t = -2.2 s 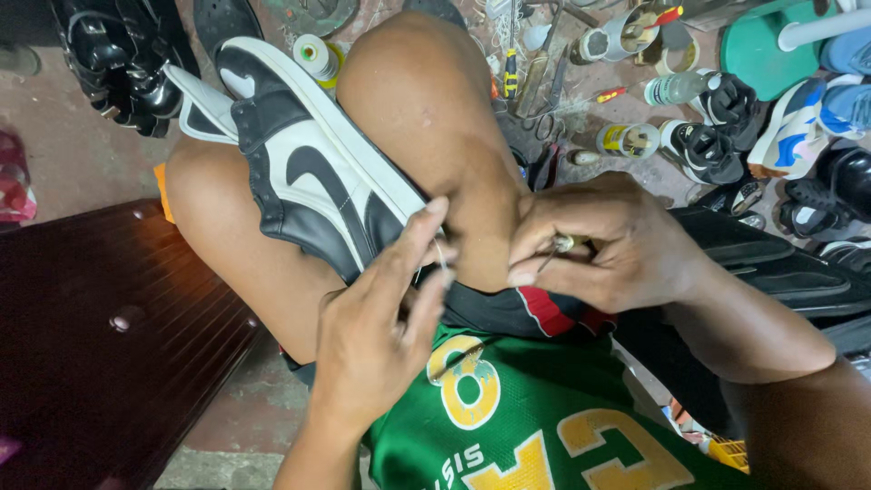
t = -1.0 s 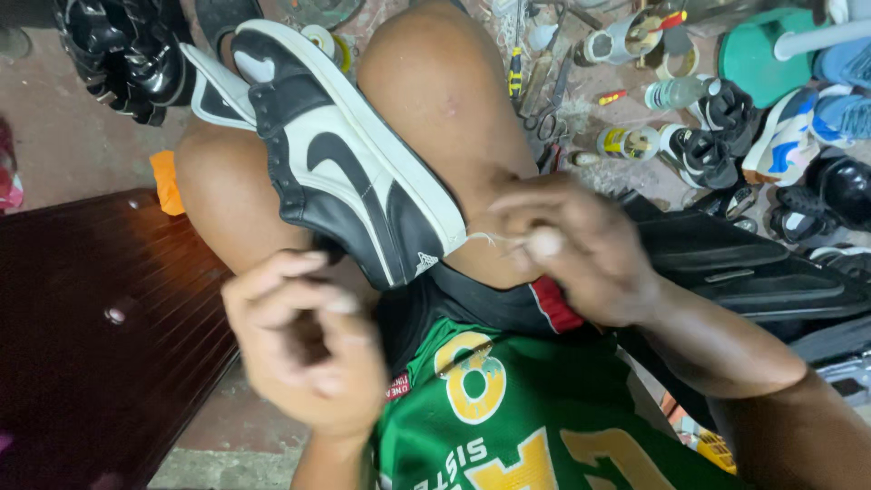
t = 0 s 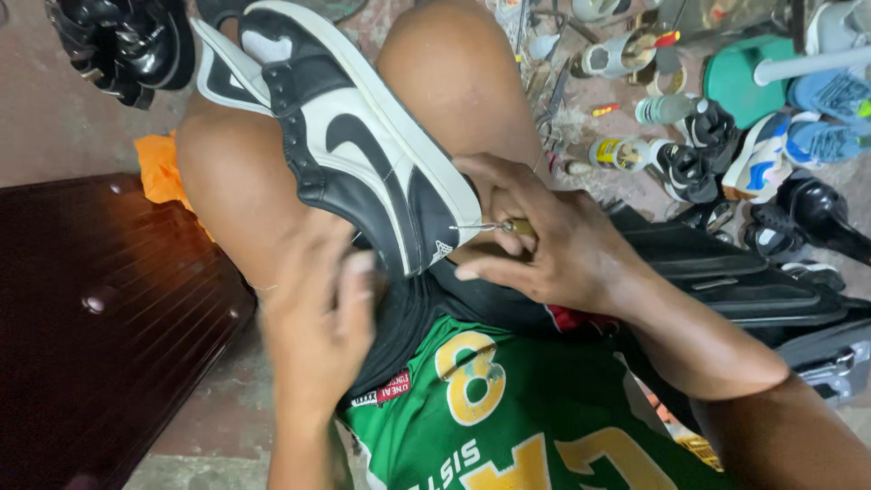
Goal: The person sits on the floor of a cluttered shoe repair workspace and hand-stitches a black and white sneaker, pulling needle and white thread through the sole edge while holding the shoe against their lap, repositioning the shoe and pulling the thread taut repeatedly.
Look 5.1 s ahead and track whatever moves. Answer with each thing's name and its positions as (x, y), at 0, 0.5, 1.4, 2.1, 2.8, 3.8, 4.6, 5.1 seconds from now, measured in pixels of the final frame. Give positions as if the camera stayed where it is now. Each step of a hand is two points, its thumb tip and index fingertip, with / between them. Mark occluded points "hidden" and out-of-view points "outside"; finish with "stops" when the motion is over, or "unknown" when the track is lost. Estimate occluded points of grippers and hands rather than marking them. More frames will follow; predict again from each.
black and white sneaker: (351, 139) (361, 140) (341, 127) (364, 147) (356, 145) (371, 134) (378, 124) (361, 138)
stitching awl: (504, 226) (523, 231) (452, 196) (475, 211) (498, 226) (536, 208) (551, 199) (496, 214)
white thread: (354, 238) (282, 283) (290, 275) (517, 190) (286, 284) (332, 269) (395, 261) (275, 284)
left hand: (347, 269)/(343, 235) (379, 238)/(369, 250) (406, 230)/(395, 234) (408, 262)/(410, 230) (426, 255)/(417, 238) (255, 288)/(269, 296) (348, 242)/(373, 257) (398, 236)/(406, 222)
right hand: (475, 271)/(483, 165) (501, 254)/(517, 219) (416, 181)/(446, 193) (606, 147)/(583, 150) (529, 244)/(497, 216) (517, 218)/(523, 206) (523, 197)/(522, 195) (501, 227)/(504, 211)

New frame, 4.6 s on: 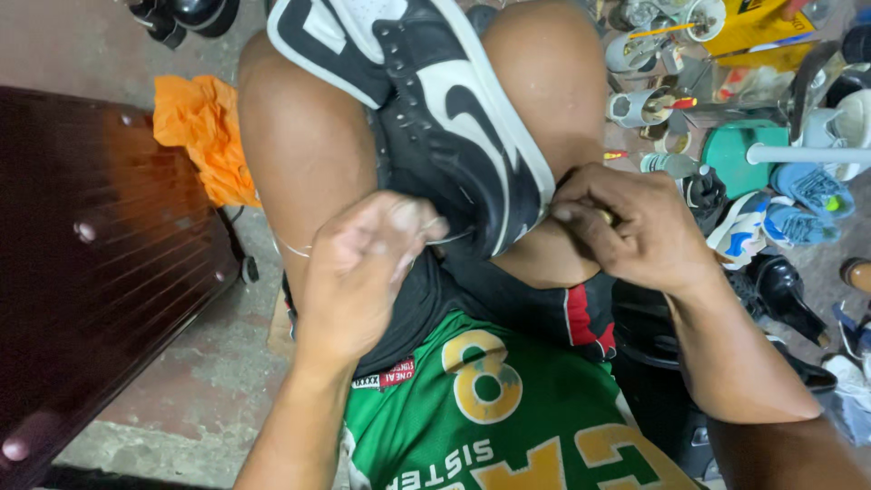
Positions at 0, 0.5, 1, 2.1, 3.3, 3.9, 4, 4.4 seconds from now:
black and white sneaker: (442, 109) (435, 115) (439, 115) (458, 104) (451, 108) (439, 123) (433, 121) (425, 113)
stitching awl: (593, 214) (541, 217) (567, 212) (569, 244) hidden (586, 247) (552, 235) (534, 231)
white thread: (446, 240) (307, 247) (310, 245) (487, 239) (539, 214) (537, 252) (518, 260) (319, 243)
left hand: (405, 212)/(424, 232) (450, 218)/(456, 207) (452, 227)/(432, 243) (497, 231)/(497, 223) (557, 277)/(547, 153) (421, 229)/(418, 217) (427, 235)/(424, 226) (226, 226)/(197, 285)
right hand: (567, 207)/(566, 206) (544, 230)/(550, 216) (561, 229)/(595, 208) (531, 258)/(549, 238) (788, 149)/(782, 110) (545, 284)/(561, 213) (496, 278)/(538, 206) (463, 259)/(504, 201)

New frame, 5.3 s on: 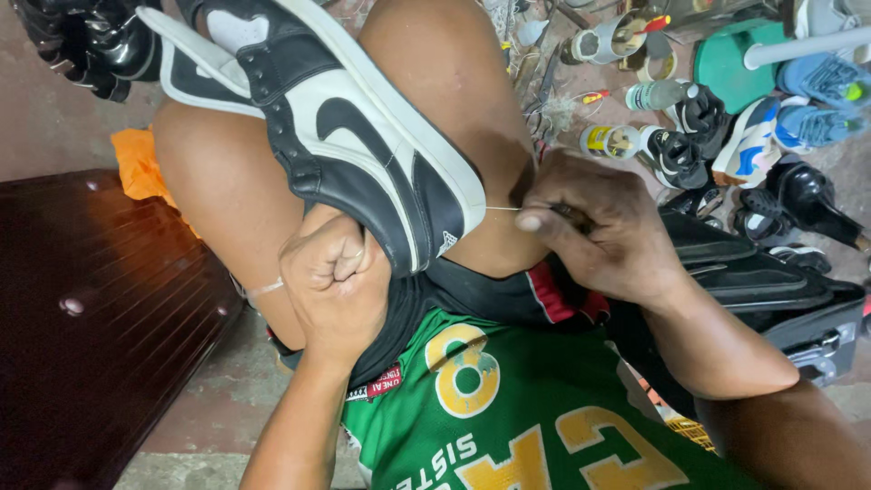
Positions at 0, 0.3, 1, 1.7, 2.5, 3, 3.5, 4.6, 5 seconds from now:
black and white sneaker: (347, 125) (344, 130) (334, 144) (350, 208) (370, 304) (366, 178) (341, 117) (350, 120) (360, 127)
stitching awl: (561, 212) (546, 196) (503, 151) hidden hidden hidden hidden (473, 218) (481, 227)
white thread: (504, 208) (279, 282) (280, 289) (564, 332) (577, 168) (577, 168) (514, 185) (506, 183) (523, 173)
left hand: (375, 232)/(345, 264) (392, 251)/(389, 250) (395, 260)/(387, 256) (406, 402)/(379, 380) (385, 343)/(341, 307) (478, 296)/(446, 278) (409, 231)/(396, 206) (437, 227)/(413, 258) (410, 243)/(396, 219)
right hand: (519, 221)/(529, 213) (518, 204)/(524, 216) (469, 175)/(474, 154) (528, 264)/(453, 244) (575, 256)/(487, 236) (520, 262)/(453, 190) (661, 152)/(635, 127) (500, 254)/(479, 221) (486, 233)/(493, 224)

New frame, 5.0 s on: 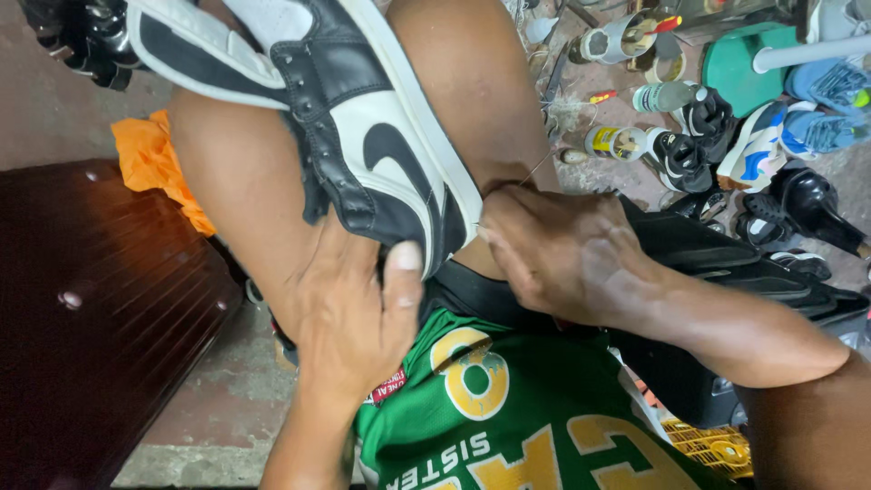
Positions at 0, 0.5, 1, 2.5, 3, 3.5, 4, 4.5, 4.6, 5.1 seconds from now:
black and white sneaker: (365, 125) (384, 129) (376, 118) (351, 135) (362, 138) (355, 140) (350, 131) (337, 130) (351, 133) (330, 129)
stitching awl: (485, 229) (558, 198) (553, 207) hidden (504, 220) (492, 220) hidden hidden hidden (531, 272)
white thread: (531, 177) (412, 289) (376, 303) (470, 243) (494, 231) (486, 224) (501, 221) (511, 202) (477, 254) (489, 271)
left hand: (413, 244)/(399, 219) (344, 288)/(318, 275) (322, 326)/(340, 331) (396, 244)/(389, 249) (407, 250)/(399, 261) (405, 252)/(404, 251) (353, 268)/(336, 259) (465, 264)/(466, 245) (447, 275)/(452, 265) (492, 289)/(450, 204)
right hand: (490, 235)/(498, 226) (525, 209)/(530, 203) (519, 211)/(517, 204) (502, 237)/(505, 223) (491, 244)/(533, 218) (507, 230)/(518, 213) (537, 221)/(564, 202) (501, 273)/(511, 244) (487, 305)/(491, 241) (507, 297)/(509, 266)

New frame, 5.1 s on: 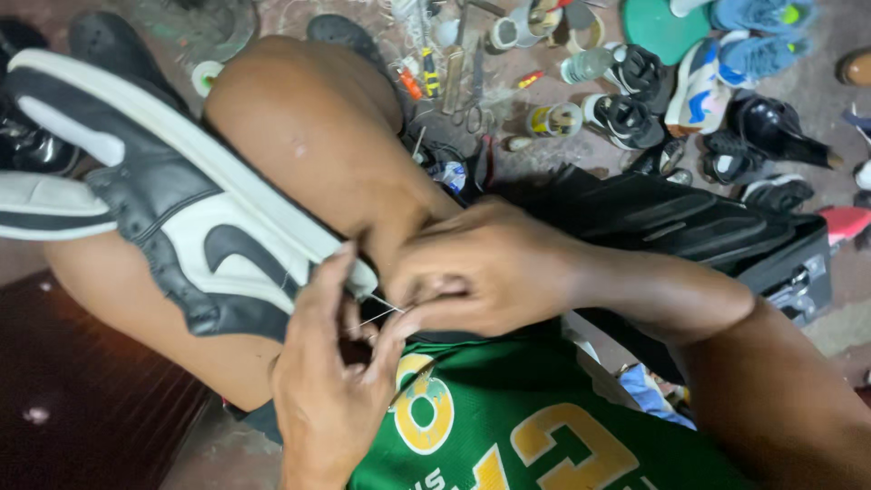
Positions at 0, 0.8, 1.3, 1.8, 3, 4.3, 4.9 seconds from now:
black and white sneaker: (197, 211) (213, 206) (213, 222) (245, 210) (244, 211) (216, 185) (247, 204)
stitching awl: (435, 294) (421, 301) (413, 305) (406, 276) (450, 260) (358, 224) (477, 185)
white thread: (384, 308) (407, 285) (397, 292) (370, 285) (409, 273) (174, 348) (415, 228)
left hand: (415, 314)/(341, 249) (431, 310)/(315, 244) (410, 329)/(326, 269) (302, 323)/(292, 333) (298, 318)/(275, 345) (303, 299)/(296, 306) (311, 332)/(302, 301)
right hand: (416, 324)/(414, 293) (575, 101)/(547, 91) (429, 302)/(385, 239) (367, 330)/(351, 240) (428, 276)/(439, 262) (312, 224)/(343, 236) (477, 143)/(459, 180)

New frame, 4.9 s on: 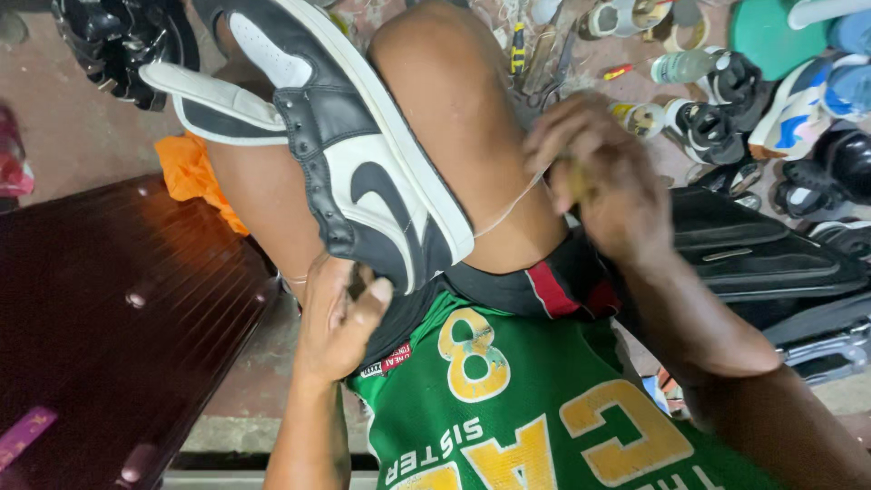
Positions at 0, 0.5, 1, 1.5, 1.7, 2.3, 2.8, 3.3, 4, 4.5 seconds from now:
black and white sneaker: (354, 157) (348, 157) (352, 156) (351, 152) (382, 139) (406, 135) (361, 155) (366, 154) (348, 151) (328, 143)
stitching awl: (578, 180) (476, 240) (503, 225) (529, 210) (540, 204) (546, 195) hidden hidden (590, 189) hidden
white thread: (509, 208) (486, 173) (486, 171) (296, 283) (351, 275) (363, 290) (482, 167) (488, 170) (497, 207) (483, 231)
left hand: (388, 282)/(384, 253) (410, 268)/(404, 250) (422, 264)/(410, 255) (405, 268)/(390, 268) (241, 299)/(263, 309) (287, 335)/(309, 337) (397, 248)/(395, 250) (394, 260)/(399, 248) (360, 265)/(357, 239) (470, 251)/(466, 234)
right hand: (590, 140)/(561, 171) (504, 248)/(474, 227) (515, 270)/(478, 235) (455, 238)/(464, 229) (508, 218)/(507, 205) (513, 208)/(514, 203) (477, 233)/(476, 224) (509, 251)/(479, 228) (538, 194)/(587, 178) (519, 236)/(561, 218)

